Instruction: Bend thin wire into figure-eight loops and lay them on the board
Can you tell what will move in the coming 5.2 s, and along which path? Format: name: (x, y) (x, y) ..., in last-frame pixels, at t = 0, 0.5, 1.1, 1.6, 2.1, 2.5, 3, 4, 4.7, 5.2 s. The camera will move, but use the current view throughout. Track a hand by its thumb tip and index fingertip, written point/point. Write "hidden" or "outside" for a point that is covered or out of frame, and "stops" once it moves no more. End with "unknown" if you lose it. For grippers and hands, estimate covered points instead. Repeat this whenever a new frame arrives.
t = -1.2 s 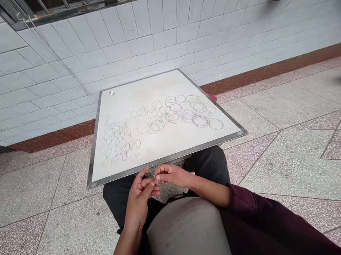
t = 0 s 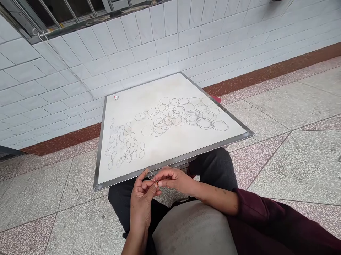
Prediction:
thin wire figure-eight loop: (157, 182) (156, 184) (161, 187) (160, 188) (156, 190) (156, 188) (157, 187) (159, 189) (158, 188) (157, 184)
left hand: (157, 182)/(148, 171) (158, 184)/(151, 173) (164, 189)/(155, 176) (161, 190)/(153, 175) (157, 187)/(147, 177) (157, 186)/(148, 176) (158, 184)/(149, 176) (159, 184)/(149, 175) (153, 184)/(148, 175) (151, 185)/(148, 175)
right hand: (157, 184)/(153, 182) (158, 186)/(158, 186) (161, 190)/(165, 183) (163, 194)/(163, 191) (156, 198)/(162, 195) (159, 196)/(162, 194) (160, 194)/(163, 192) (161, 196)/(165, 193) (159, 191)/(163, 190) (160, 187)/(163, 186)

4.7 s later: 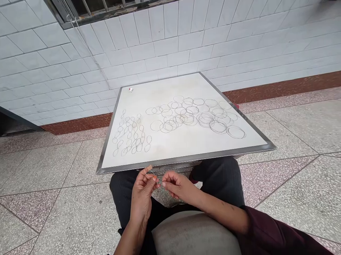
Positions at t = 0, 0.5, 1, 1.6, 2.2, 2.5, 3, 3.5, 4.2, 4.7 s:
right hand: (161, 185)/(165, 185) (162, 181)/(165, 182) (161, 182)/(163, 180) (164, 179)/(163, 178) (163, 180)/(163, 182) (162, 179)/(164, 182) (162, 177)/(164, 181) (162, 182)/(161, 177) (161, 180)/(160, 176) (160, 180)/(162, 179)

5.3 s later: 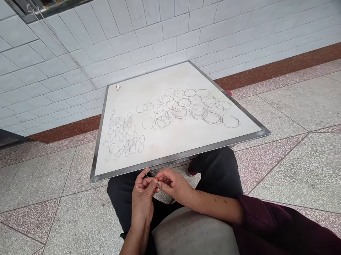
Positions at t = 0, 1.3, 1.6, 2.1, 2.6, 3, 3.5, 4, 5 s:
thin wire figure-eight loop: (157, 181) (156, 181) (157, 183) (156, 182) (157, 183) (157, 185) (154, 189) (153, 188) (153, 182)
left hand: (157, 178)/(149, 169) (154, 178)/(148, 170) (152, 178)/(146, 169) (154, 180)/(147, 169) (157, 180)/(149, 168) (157, 182)/(149, 170) (153, 183)/(145, 172) (152, 184)/(145, 171) (148, 180)/(145, 172)
right hand: (159, 185)/(157, 182) (156, 184)/(157, 179) (158, 176)/(158, 181) (156, 187)/(158, 189) (155, 187)/(159, 189) (157, 189)/(158, 191) (159, 182)/(155, 193) (157, 190)/(156, 195) (157, 183)/(156, 184)

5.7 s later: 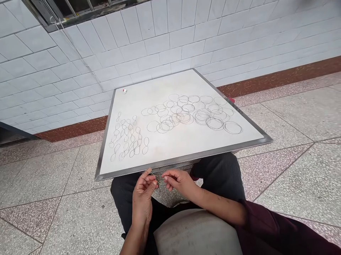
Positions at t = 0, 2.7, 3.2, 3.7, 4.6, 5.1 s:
thin wire figure-eight loop: hidden (126, 117) (125, 115) (120, 121) (117, 145) (121, 150)
right hand: (163, 178)/(161, 179) (129, 115)/(127, 117) (128, 117)/(128, 114) (121, 118)/(121, 119) (120, 143)/(120, 146) (123, 150)/(123, 149)

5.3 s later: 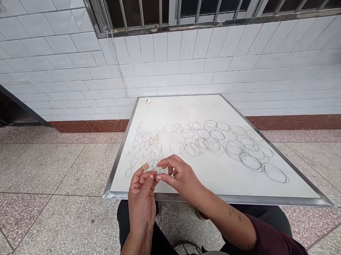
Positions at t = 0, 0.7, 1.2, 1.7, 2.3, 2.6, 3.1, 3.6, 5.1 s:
thin wire figure-eight loop: (155, 174) (159, 175) (159, 176) (163, 186) (162, 189) (162, 190) (162, 190) (162, 192) (157, 186)
left hand: (153, 173)/(146, 166) (160, 175)/(153, 167) (160, 177)/(153, 168) (163, 181)/(154, 166) (161, 183)/(153, 167) (161, 185)/(153, 169) (161, 186)/(153, 171) (162, 188)/(154, 171) (155, 180)/(144, 169)
right hand: (158, 176)/(158, 169) (159, 175)/(160, 174) (159, 176)/(162, 178) (162, 177)/(158, 176) (161, 178)/(161, 178) (161, 178)/(161, 180) (161, 179)/(158, 179) (163, 180)/(157, 178) (162, 189)/(160, 190)

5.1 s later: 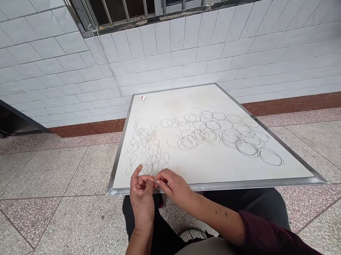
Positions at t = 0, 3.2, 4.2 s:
thin wire figure-eight loop: hidden (142, 122) (172, 143)
left hand: (151, 175)/(141, 165) (143, 115)/(141, 115) (175, 139)/(171, 133)
right hand: (159, 182)/(157, 184) (199, 159)/(199, 162) (181, 135)/(179, 137)

